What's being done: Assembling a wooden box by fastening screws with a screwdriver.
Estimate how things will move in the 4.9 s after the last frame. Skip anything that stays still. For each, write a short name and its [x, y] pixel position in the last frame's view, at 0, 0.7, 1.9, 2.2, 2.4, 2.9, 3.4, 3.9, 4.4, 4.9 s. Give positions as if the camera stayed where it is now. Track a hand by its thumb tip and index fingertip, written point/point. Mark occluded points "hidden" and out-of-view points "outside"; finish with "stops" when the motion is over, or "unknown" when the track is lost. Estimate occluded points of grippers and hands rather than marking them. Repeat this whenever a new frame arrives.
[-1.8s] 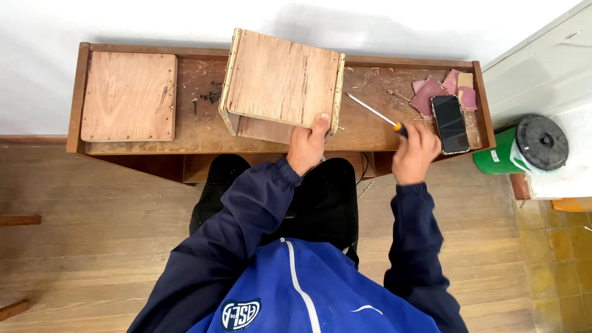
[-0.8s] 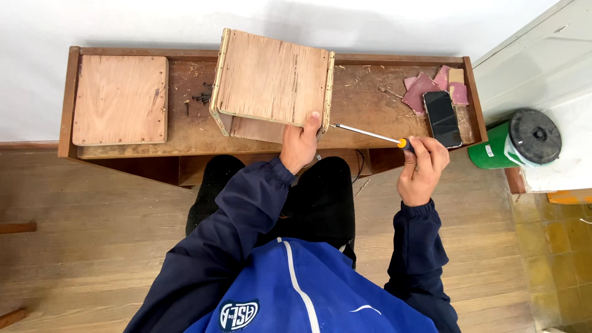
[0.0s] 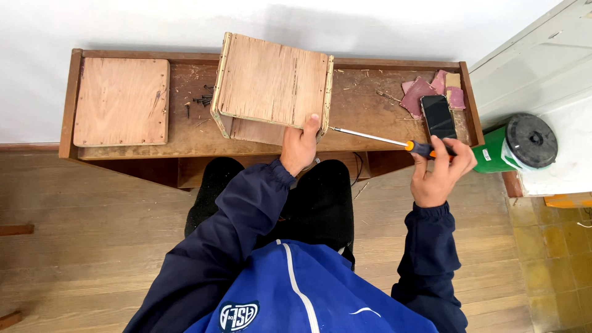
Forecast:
right hand: [414, 150]/[430, 138] [435, 169]/[451, 155] [460, 165]/[449, 154] [452, 165]/[451, 148] [460, 163]/[443, 149] [450, 165]/[449, 149] [452, 166]/[455, 146] [460, 160]/[451, 146] [462, 156]/[449, 141] [459, 161]/[459, 139]

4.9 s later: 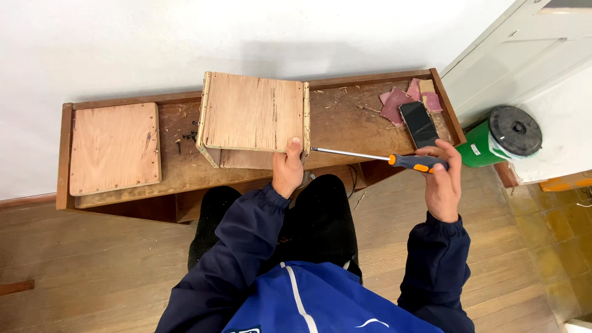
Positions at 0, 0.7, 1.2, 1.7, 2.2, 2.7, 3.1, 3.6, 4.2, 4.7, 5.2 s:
plywood box: [253, 117] [254, 117] [255, 118] [255, 118] [255, 118] [275, 115] [296, 114] [279, 116] stops
gray and orange screwdriver: [383, 158] [383, 160] [384, 161] [384, 160] [386, 168] [389, 178] [380, 178] [382, 175] [372, 178] [366, 185] [371, 197]
left hand: [297, 145]/[288, 132] [298, 147]/[291, 135] [297, 146]/[290, 135] [297, 144]/[288, 132] [298, 143]/[290, 132] [291, 143]/[289, 131] [311, 137]/[315, 148] [219, 122]/[219, 133] [211, 110]/[209, 112] [199, 110]/[199, 105] [232, 155]/[231, 153]
right hand: [441, 162]/[438, 141] [446, 161]/[437, 154] [445, 160]/[441, 148] [441, 165]/[443, 153] [433, 178]/[426, 171] [431, 194]/[424, 191] [422, 195]/[417, 190] [422, 190]/[418, 189] [402, 199]/[406, 190] [396, 207]/[403, 199] [405, 222]/[410, 212]

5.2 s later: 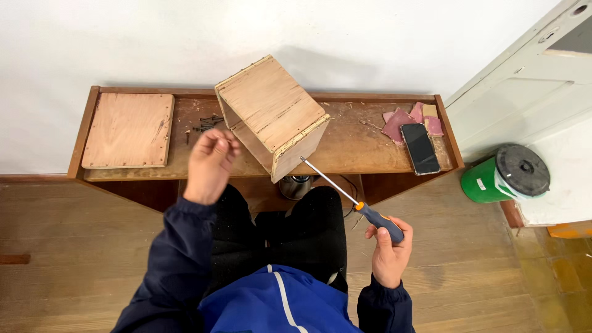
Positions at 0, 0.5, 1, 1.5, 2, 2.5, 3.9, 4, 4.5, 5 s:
gray and orange screwdriver: [354, 202] [344, 212] [344, 217] [361, 214] [361, 208] [359, 203] [374, 187] stops
small metal screw: [226, 139] [278, 167] [281, 166] [301, 148] [300, 145] [300, 145] [315, 143] stops
left hand: [226, 143]/[224, 140] [275, 168]/[274, 166] [281, 169]/[279, 167] [304, 156]/[318, 154] [303, 153]/[316, 152] [296, 160]/[312, 161] [304, 159]/[302, 154] stops
right hand: [384, 229]/[390, 221] [375, 242]/[384, 231] [369, 251]/[387, 242] [381, 253]/[403, 246] [381, 245]/[407, 238] [381, 238]/[403, 231] [418, 217]/[419, 204] [418, 215]/[429, 202] [426, 209]/[431, 197] [424, 210]/[433, 194]

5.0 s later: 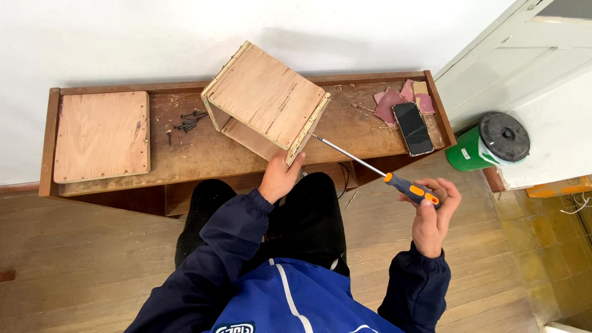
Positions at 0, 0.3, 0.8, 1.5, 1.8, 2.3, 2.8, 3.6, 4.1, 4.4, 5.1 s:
gray and orange screwdriver: [381, 173] [380, 172] [381, 173] [371, 173] [370, 173] [369, 177] [367, 177] stops
small metal screw: [314, 135] [314, 136] [316, 136] [303, 139] [300, 141] [298, 141] [299, 141] stops
left hand: [302, 151]/[298, 148] [303, 152]/[298, 148] [304, 153]/[298, 146] [291, 165]/[277, 155] stops
right hand: [431, 198]/[439, 180] [426, 198]/[443, 180] [437, 199]/[437, 184] [422, 198]/[432, 184] [425, 197]/[425, 183] [419, 203]/[426, 187] [416, 204]/[420, 190] [417, 205]/[410, 195] [425, 204]/[414, 196] [406, 214]/[418, 207] [402, 211]/[411, 200]

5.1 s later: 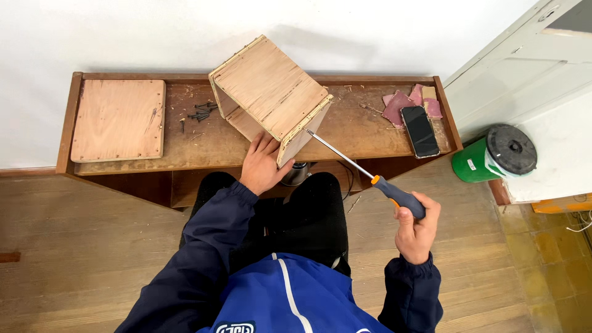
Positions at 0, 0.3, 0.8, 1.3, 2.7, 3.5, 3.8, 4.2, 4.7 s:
left hand: [295, 159]/[286, 145] [296, 159]/[287, 145] [296, 159]/[287, 145] [296, 158]/[287, 145] [298, 159]/[290, 144] [299, 159]/[290, 143] [298, 164]/[289, 143] [225, 75]/[213, 60] [227, 67]/[231, 61]
right hand: [405, 208]/[414, 198] [416, 200]/[410, 197] [408, 193]/[405, 199] [396, 197]/[397, 189] [392, 184]/[408, 170] [387, 187]/[386, 201] [387, 185]/[398, 169] [385, 184]/[396, 170] [384, 190]/[378, 189]

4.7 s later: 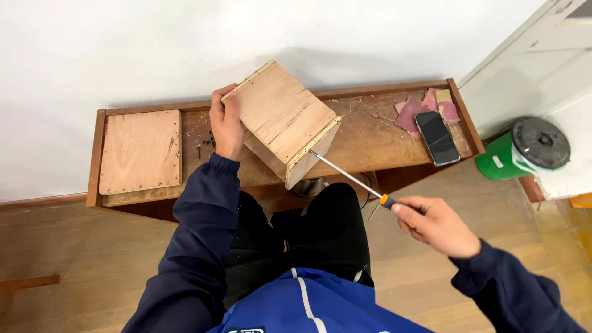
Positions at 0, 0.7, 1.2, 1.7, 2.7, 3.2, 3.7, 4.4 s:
plywood box: [280, 118] [280, 119] [281, 117] [282, 118] [278, 123] [274, 131] [325, 130] [334, 118]
gray and orange screwdriver: [377, 195] [376, 196] [375, 196] [378, 194] [379, 194] [377, 193] [436, 189] [445, 184]
small metal screw: hidden hidden hidden hidden hidden hidden [234, 118] [256, 109]
left hand: [232, 96]/[236, 90] [231, 95]/[234, 89] [231, 96]/[234, 90] [230, 96]/[234, 91] [225, 100]/[231, 93] [228, 103]/[235, 100] [286, 116]/[280, 103] [248, 118]/[251, 119]
right hand: [398, 206]/[392, 205] [397, 206]/[387, 211] [395, 209]/[391, 207] [392, 213]/[401, 198] [392, 216]/[403, 198] [395, 210]/[396, 209] [441, 203]/[456, 193] [453, 199]/[464, 189]

